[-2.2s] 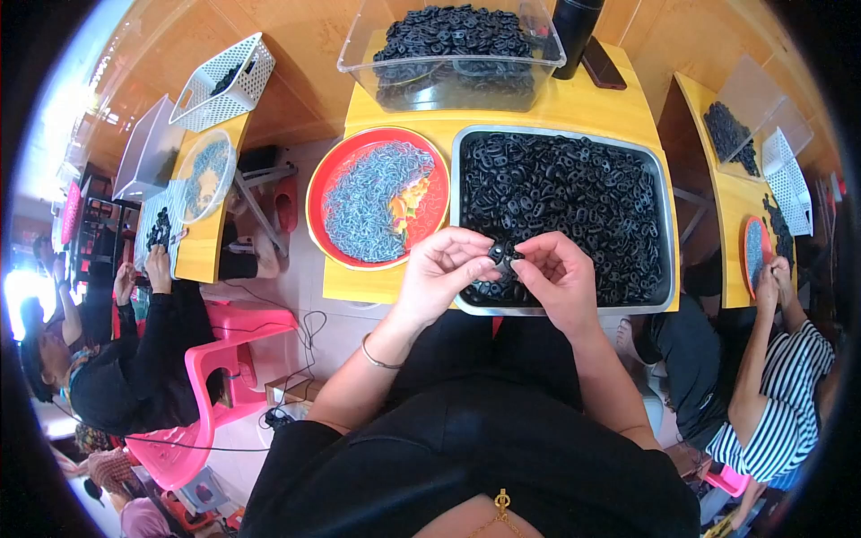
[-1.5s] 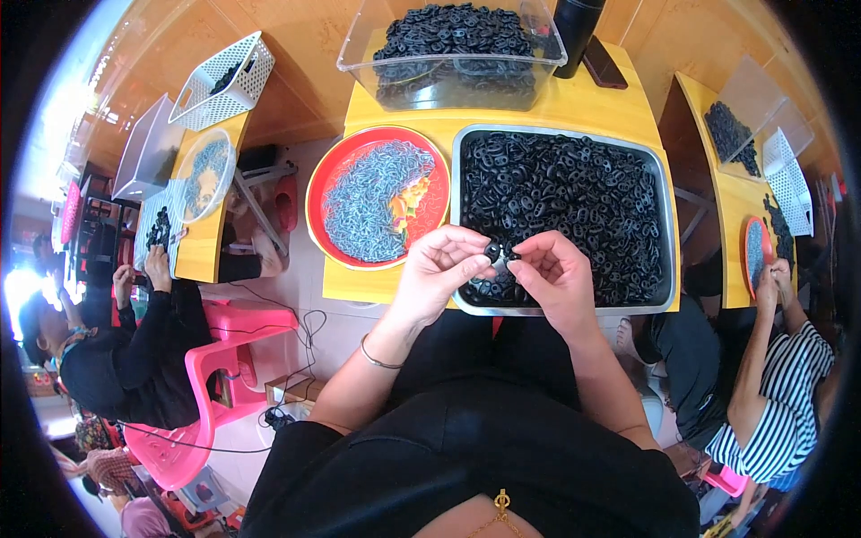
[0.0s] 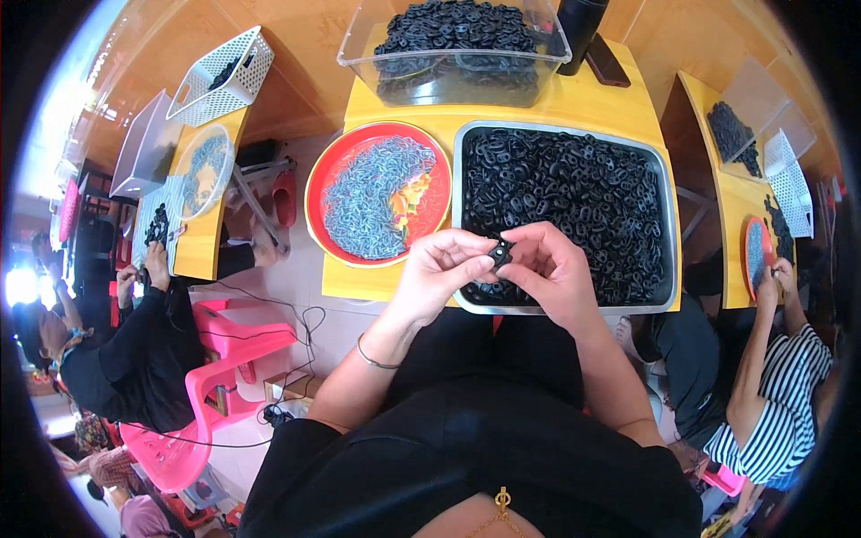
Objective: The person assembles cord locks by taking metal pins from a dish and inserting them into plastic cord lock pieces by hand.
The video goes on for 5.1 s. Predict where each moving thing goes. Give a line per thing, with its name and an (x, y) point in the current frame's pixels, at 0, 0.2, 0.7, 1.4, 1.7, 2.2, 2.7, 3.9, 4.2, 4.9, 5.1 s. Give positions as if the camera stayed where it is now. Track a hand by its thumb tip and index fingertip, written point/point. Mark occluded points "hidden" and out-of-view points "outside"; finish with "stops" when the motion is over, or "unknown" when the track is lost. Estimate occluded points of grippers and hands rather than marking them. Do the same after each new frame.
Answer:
black plastic cord lock: (500, 254) (498, 271) (493, 284) (486, 284) (484, 274) (469, 101) hidden hidden hidden hidden hidden
small metal pin: hidden hidden hidden hidden hidden hidden hidden (474, 241) (483, 237) (491, 245) (491, 247)
left hand: (488, 260)/(492, 244) (488, 265)/(489, 233) (486, 281)/(490, 235) (482, 280)/(489, 236) (477, 267)/(482, 223) (459, 109)/(460, 94) (432, 183)/(429, 177) (463, 236)/(470, 227) (474, 240)/(480, 228) (485, 246)/(484, 231) (487, 249)/(484, 224)
right hand: (508, 267)/(510, 240) (508, 285)/(499, 249) (497, 298)/(492, 271) (491, 293)/(488, 268) (489, 287)/(482, 257) (509, 254)/(508, 219) (501, 266)/(495, 252) (505, 262)/(499, 254) (517, 248)/(501, 229) (513, 253)/(511, 233) (508, 253)/(508, 237)

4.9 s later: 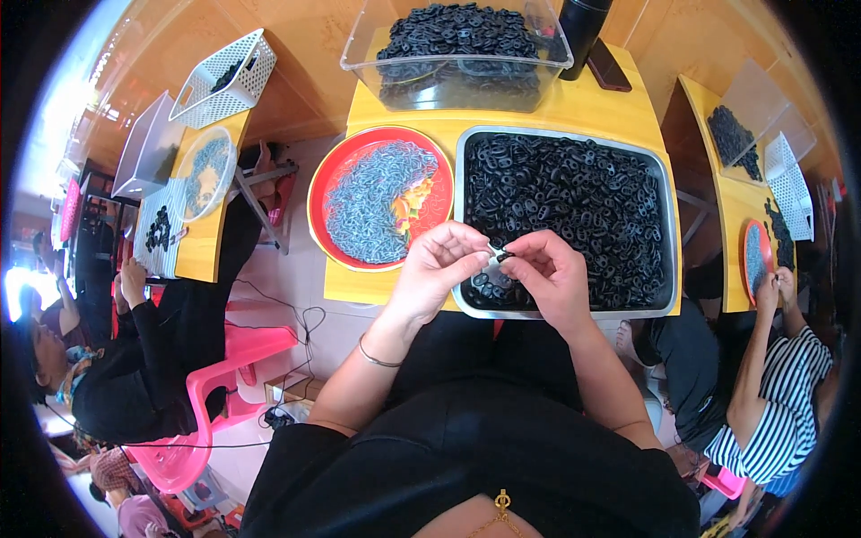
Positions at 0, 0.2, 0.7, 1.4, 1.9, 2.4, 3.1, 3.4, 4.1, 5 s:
black plastic cord lock: (503, 256) (501, 252) (498, 257) (495, 256) (497, 256) (525, 241) (524, 246) (525, 250) (505, 261) (495, 256)
left hand: (486, 252)/(485, 237) (488, 255)/(485, 231) (488, 258)/(485, 230) (487, 250)/(489, 249) (491, 259)/(493, 251) (502, 257)/(507, 244) (507, 256)/(505, 245) (501, 260)/(502, 249) (496, 262)/(501, 249) (481, 255)/(484, 239)
right hand: (514, 259)/(512, 239) (509, 259)/(509, 243) (508, 261)/(508, 249) (513, 258)/(508, 243) (509, 262)/(508, 249) (538, 239)/(534, 226) (531, 250)/(532, 234) (533, 253)/(532, 238) (521, 263)/(520, 248) (512, 265)/(513, 248)

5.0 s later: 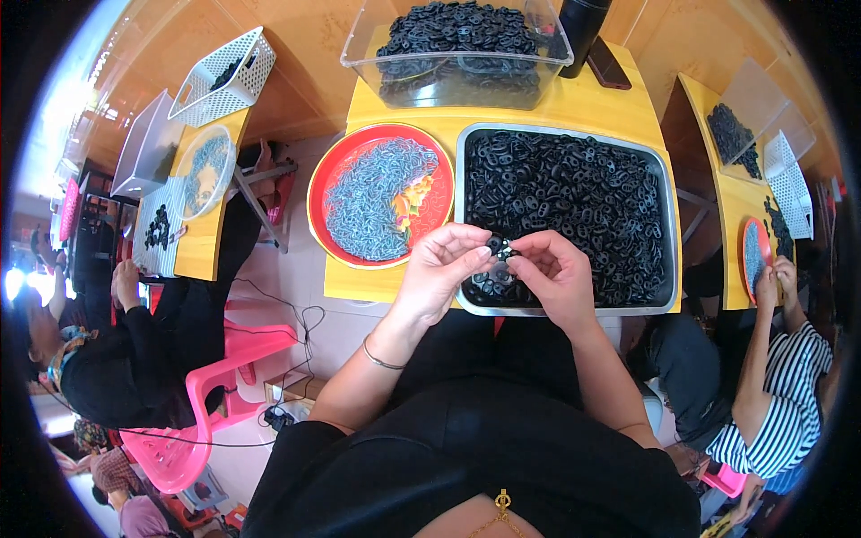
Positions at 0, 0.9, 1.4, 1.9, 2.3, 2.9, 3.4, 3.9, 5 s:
black plastic cord lock: (499, 249) (503, 247) (503, 247) (499, 249) (500, 253) (499, 273) (501, 264) (518, 207) hidden
left hand: (486, 248)/(488, 232) (495, 251)/(495, 235) (495, 251)/(496, 237) (489, 255)/(490, 241) (489, 259)/(491, 246) (491, 268)/(477, 258) (494, 255)/(481, 246) (508, 194)/(501, 186) (397, 206)/(399, 204)
right hand: (516, 258)/(517, 241) (515, 254)/(519, 239) (514, 254)/(523, 243) (511, 257)/(519, 246) (507, 263)/(513, 239) (497, 284)/(498, 258) (498, 276)/(500, 250) (514, 263)/(528, 211) (516, 268)/(513, 255)

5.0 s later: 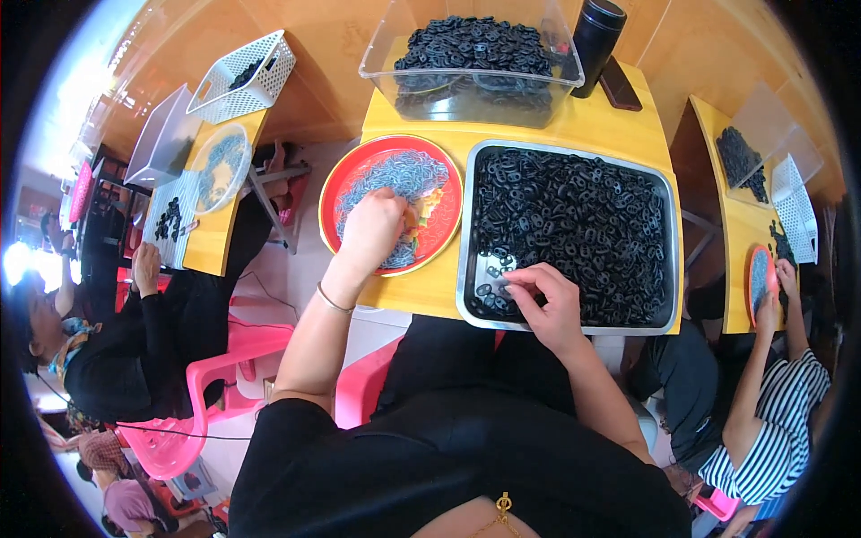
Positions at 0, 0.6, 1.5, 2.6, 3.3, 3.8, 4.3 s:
left hand: (406, 216)/(407, 215) (409, 214)/(409, 215) (398, 212)/(403, 200) (397, 200)/(402, 194) (435, 212)/(436, 202) (447, 218)/(444, 216) (471, 228)/(468, 224)
right hand: (517, 284)/(514, 271) (519, 283)/(515, 273) (504, 273)/(505, 266) (501, 278)/(503, 271) (502, 277)/(504, 270) (506, 269)/(503, 256) (520, 258)/(517, 251)

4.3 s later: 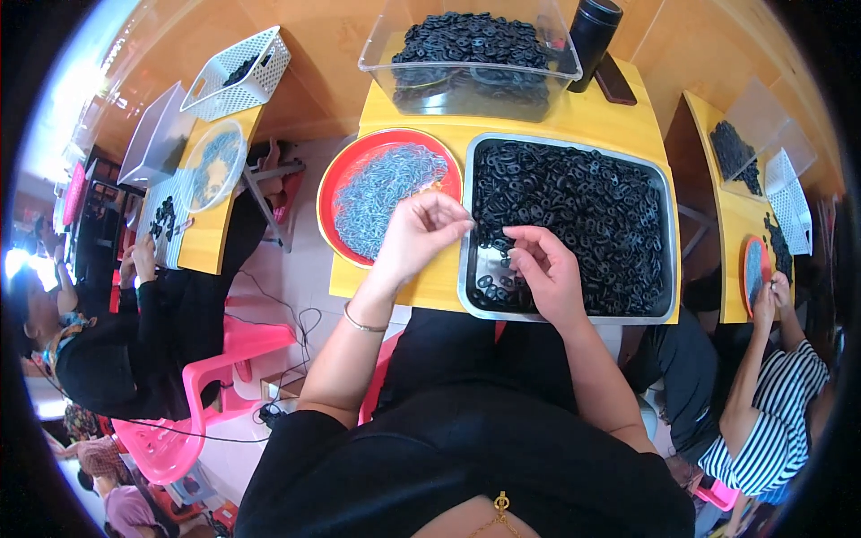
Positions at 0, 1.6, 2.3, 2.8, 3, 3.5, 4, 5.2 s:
small metal pin: (475, 223) (505, 244) (508, 245) (513, 245) (509, 247) hidden hidden hidden
left hand: (469, 221)/(466, 217) (502, 247)/(496, 228) (504, 248)/(482, 217) (506, 248)/(483, 219) (505, 249)/(482, 220) (499, 242)/(490, 217) (494, 236)/(491, 220) (493, 249)/(499, 228)
right hand: (518, 250)/(515, 243) (523, 246)/(521, 240) (520, 251)/(520, 245) (526, 248)/(526, 241) (524, 250)/(525, 243) (521, 242)/(518, 225) (517, 248)/(517, 238) (524, 244)/(525, 237)

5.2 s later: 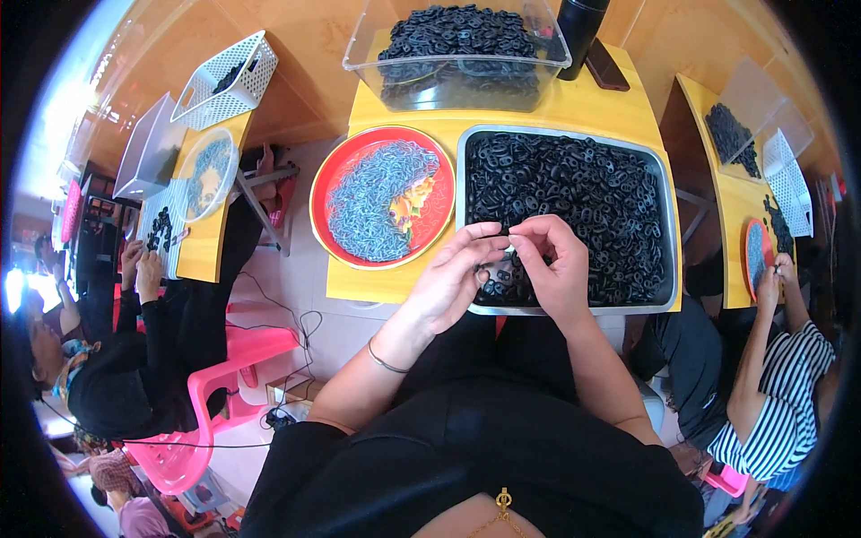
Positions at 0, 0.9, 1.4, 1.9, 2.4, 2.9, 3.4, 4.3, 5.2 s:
left hand: (490, 244)/(495, 222) (488, 243)/(496, 231) (491, 251)/(495, 237) (491, 252)/(496, 238) (495, 255)/(499, 241) stops
right hand: (521, 237)/(522, 229) (524, 252)/(523, 240) (518, 254)/(519, 244) (517, 254)/(519, 245) (518, 256)/(519, 248) (520, 255)/(522, 247) (518, 248)/(521, 241) (521, 254)/(524, 247) (522, 257)/(524, 240)

